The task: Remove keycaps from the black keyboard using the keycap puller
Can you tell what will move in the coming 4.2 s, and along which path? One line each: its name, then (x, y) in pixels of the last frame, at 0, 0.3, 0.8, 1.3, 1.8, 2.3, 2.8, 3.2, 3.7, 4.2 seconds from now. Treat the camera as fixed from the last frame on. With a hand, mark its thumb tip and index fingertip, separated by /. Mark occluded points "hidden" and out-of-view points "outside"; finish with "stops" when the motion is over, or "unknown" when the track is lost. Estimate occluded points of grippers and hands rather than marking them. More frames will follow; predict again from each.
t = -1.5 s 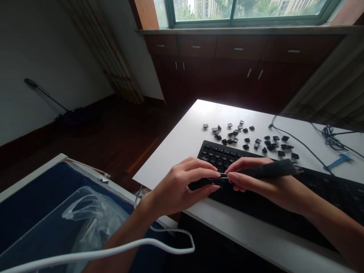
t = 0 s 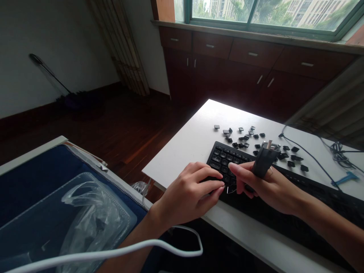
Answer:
black-handled wire keycap puller: (262, 162) (260, 172) (248, 157) (240, 170) (257, 164) (257, 167) (250, 159) (253, 163) (280, 201) (277, 180)
left hand: (219, 190)/(228, 187) (219, 190)/(227, 186) (220, 191)/(227, 186) (221, 191)/(225, 187) (221, 192)/(226, 186) (224, 197)/(229, 183) (223, 193)/(228, 185) (222, 191)/(231, 185) (223, 191)/(232, 184) (222, 188)/(232, 181)
right hand: (231, 169)/(240, 195) (227, 178)/(238, 194) (229, 168)/(239, 191) (229, 180)/(240, 193) (232, 169)/(240, 192) (231, 173)/(239, 194) (229, 169)/(238, 191) (231, 169)/(238, 192) (239, 185)/(243, 205) (242, 172)/(242, 195)

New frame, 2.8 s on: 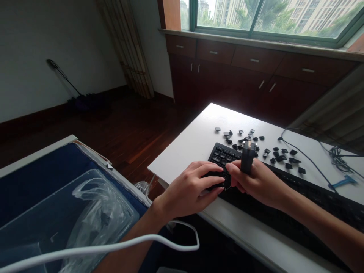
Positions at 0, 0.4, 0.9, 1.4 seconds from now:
black-handled wire keycap puller: (247, 159) (249, 162) (274, 197) (272, 177)
right hand: (227, 167)/(236, 187) (229, 167)/(235, 189) (236, 181)/(240, 201) (239, 169)/(239, 191)

